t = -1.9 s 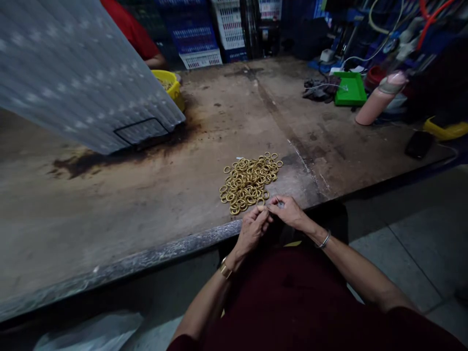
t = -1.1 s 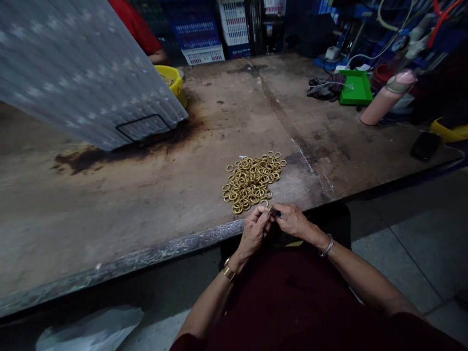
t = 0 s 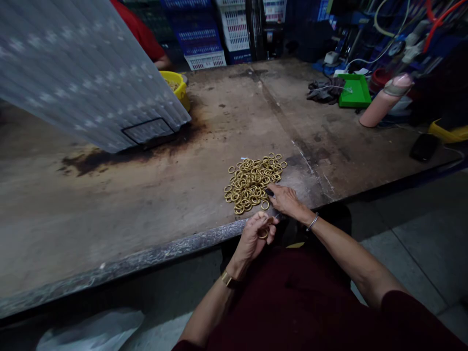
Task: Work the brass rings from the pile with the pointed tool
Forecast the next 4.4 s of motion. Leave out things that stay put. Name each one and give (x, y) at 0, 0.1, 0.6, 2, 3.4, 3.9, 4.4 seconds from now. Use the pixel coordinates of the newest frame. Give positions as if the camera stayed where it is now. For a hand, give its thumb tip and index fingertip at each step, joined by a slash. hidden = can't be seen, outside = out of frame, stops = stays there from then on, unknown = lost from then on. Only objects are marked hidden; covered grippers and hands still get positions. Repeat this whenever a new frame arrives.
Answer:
dark pointed tool: (271, 193) (271, 193) (284, 195) (280, 201) (275, 205) (268, 205) (267, 202)
brass ring: hidden hidden (273, 204) (268, 209) (259, 213) (237, 225) (242, 223)
left hand: (269, 217)/(268, 221) (267, 217)/(268, 215) (269, 213)/(267, 208) (268, 210)/(268, 218) (256, 213)/(255, 218) (240, 212)/(240, 210) (244, 211)/(243, 214)
right hand: (271, 196)/(267, 190) (271, 196)/(267, 191) (275, 202)/(276, 201) (269, 205)/(271, 209) (277, 210)/(272, 208) (266, 207)/(267, 203) (266, 206)/(266, 201)

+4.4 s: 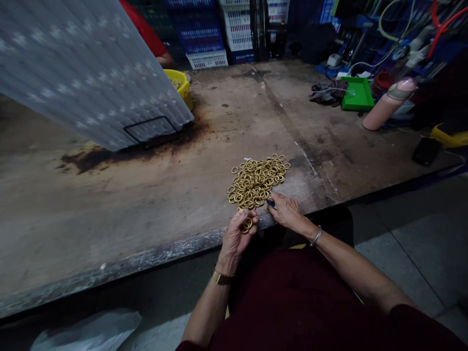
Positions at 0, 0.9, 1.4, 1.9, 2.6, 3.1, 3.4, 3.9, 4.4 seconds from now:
dark pointed tool: (271, 203) (282, 203) (281, 204) (279, 204) (280, 204) (274, 214) (271, 214) (271, 207) (272, 207)
left hand: (249, 212)/(248, 215) (272, 220)/(272, 213) (271, 217)/(271, 216) (269, 212)/(268, 215) (269, 212)/(269, 221) (264, 210)/(264, 217) (264, 211)/(263, 218) (263, 213)/(263, 219) (264, 216)/(265, 223)
right hand: (270, 207)/(270, 202) (272, 210)/(273, 208) (269, 208)/(273, 212) (267, 207)/(273, 215) (269, 208)/(273, 215) (271, 215)/(268, 217) (272, 217)/(267, 217) (274, 211)/(269, 208) (275, 212)/(270, 208)

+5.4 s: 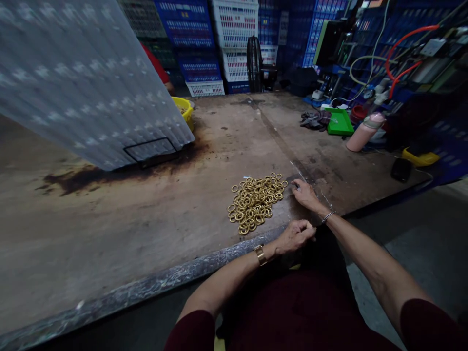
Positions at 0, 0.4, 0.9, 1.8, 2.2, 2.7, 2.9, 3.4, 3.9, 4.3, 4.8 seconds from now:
dark pointed tool: (295, 184) (291, 174) (282, 172) (279, 207) (278, 219) (278, 216) (278, 213) (271, 227) (290, 181) (286, 180) (279, 212)
brass ring: hidden hidden hidden (268, 211) (267, 221) (268, 221) (268, 221) (267, 223) (265, 241) (262, 239) hidden
left hand: (318, 230)/(312, 237) (308, 221)/(306, 232) (287, 224)/(289, 228) (267, 218)/(265, 217) (270, 224)/(267, 226) (271, 223)/(269, 227) (269, 223)/(267, 227) (270, 222)/(268, 229) (271, 225)/(268, 233) (265, 225)/(266, 232) (266, 221)/(265, 221)
right hand: (294, 189)/(290, 184) (288, 177)/(286, 177) (280, 175)/(279, 174) (271, 206)/(267, 207) (269, 219)/(269, 223) (268, 216)/(270, 222) (268, 215)/(267, 221) (273, 229)/(267, 230) (288, 184)/(287, 181) (286, 184)/(284, 181) (272, 214)/(272, 215)

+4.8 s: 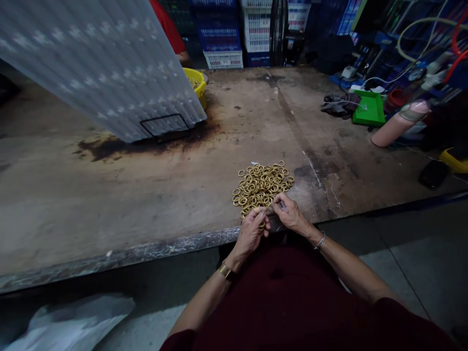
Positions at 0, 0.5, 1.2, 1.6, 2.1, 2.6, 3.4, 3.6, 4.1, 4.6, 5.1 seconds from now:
dark pointed tool: (282, 204) (276, 208) (269, 216) (276, 205) (294, 174) (277, 200) (272, 208) (276, 206) (267, 215) (289, 173) (283, 159)
brass ring: (271, 209) (265, 212) (263, 214) (270, 219) (258, 231) hidden hidden hidden hidden hidden hidden
brass ring: hidden hidden hidden hidden hidden (272, 197) (261, 212) (262, 212) (261, 213) (254, 225) hidden
left hand: (267, 211)/(266, 210) (267, 214)/(266, 218) (262, 212)/(262, 219) (267, 219)/(266, 225) (263, 219)/(264, 219) (260, 210)/(260, 212) (262, 213)/(262, 220) (260, 212)/(262, 217) (262, 212)/(260, 219) (259, 212)/(259, 221) (253, 210)/(254, 217)
right hand: (275, 205)/(275, 205) (266, 209)/(270, 212) (269, 218)/(266, 221) (276, 208)/(272, 206) (293, 177)/(293, 174) (274, 200)/(271, 199) (263, 208)/(264, 213) (266, 206)/(266, 211) (268, 218)/(264, 219) (286, 174)/(283, 174) (282, 163)/(282, 160)

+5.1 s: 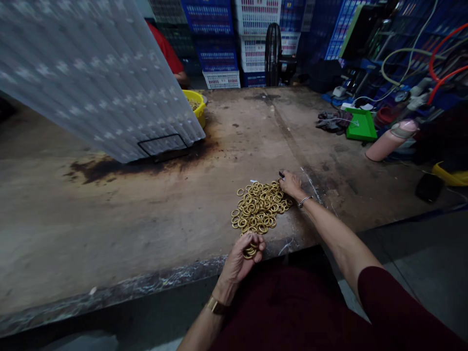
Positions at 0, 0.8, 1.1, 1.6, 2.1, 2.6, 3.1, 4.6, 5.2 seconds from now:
dark pointed tool: (282, 175) (269, 229) (271, 224) (271, 228) (267, 235) (267, 233) (272, 227) (290, 216) (278, 213)
left hand: (253, 235)/(255, 242) (258, 231)/(257, 236) (257, 232)/(256, 235) (258, 234)/(259, 237) (256, 233)/(257, 236) (259, 235)/(259, 239) (259, 241)/(259, 244) (268, 262)/(264, 274) (280, 270)/(282, 267)
right hand: (281, 179)/(281, 176) (259, 228)/(260, 231) (259, 227)/(264, 232) (260, 229)/(262, 232) (265, 236)/(262, 239) (271, 238)/(265, 235) (272, 231)/(268, 229) (284, 216)/(281, 216) (278, 217)/(276, 213)

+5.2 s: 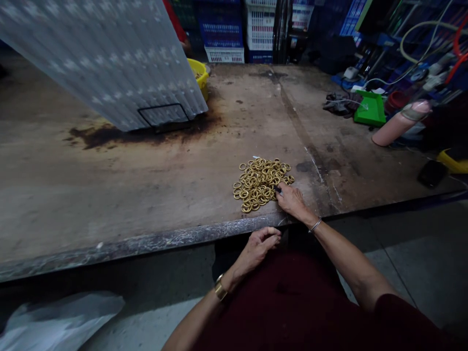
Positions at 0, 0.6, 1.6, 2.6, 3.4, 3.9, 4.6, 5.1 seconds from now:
dark pointed tool: (279, 189) (286, 202) (286, 204) (275, 212) (274, 214) (279, 207) stops
brass ring: hidden (275, 202) (276, 209) (272, 206) (272, 209) (272, 207) (272, 211) (272, 212)
left hand: (279, 236)/(281, 235) (280, 205)/(277, 207) (279, 210)/(274, 213) (277, 209)/(273, 215) (276, 212)/(273, 217) (275, 209)/(272, 213) (275, 214)/(273, 217) (275, 214)/(272, 219)
right hand: (279, 193)/(277, 189) (278, 200)/(278, 202) (275, 202)/(278, 211) (277, 216)/(272, 214) (277, 216)/(272, 214) (275, 208)/(269, 206) (272, 205)/(272, 211) (273, 206)/(274, 212)

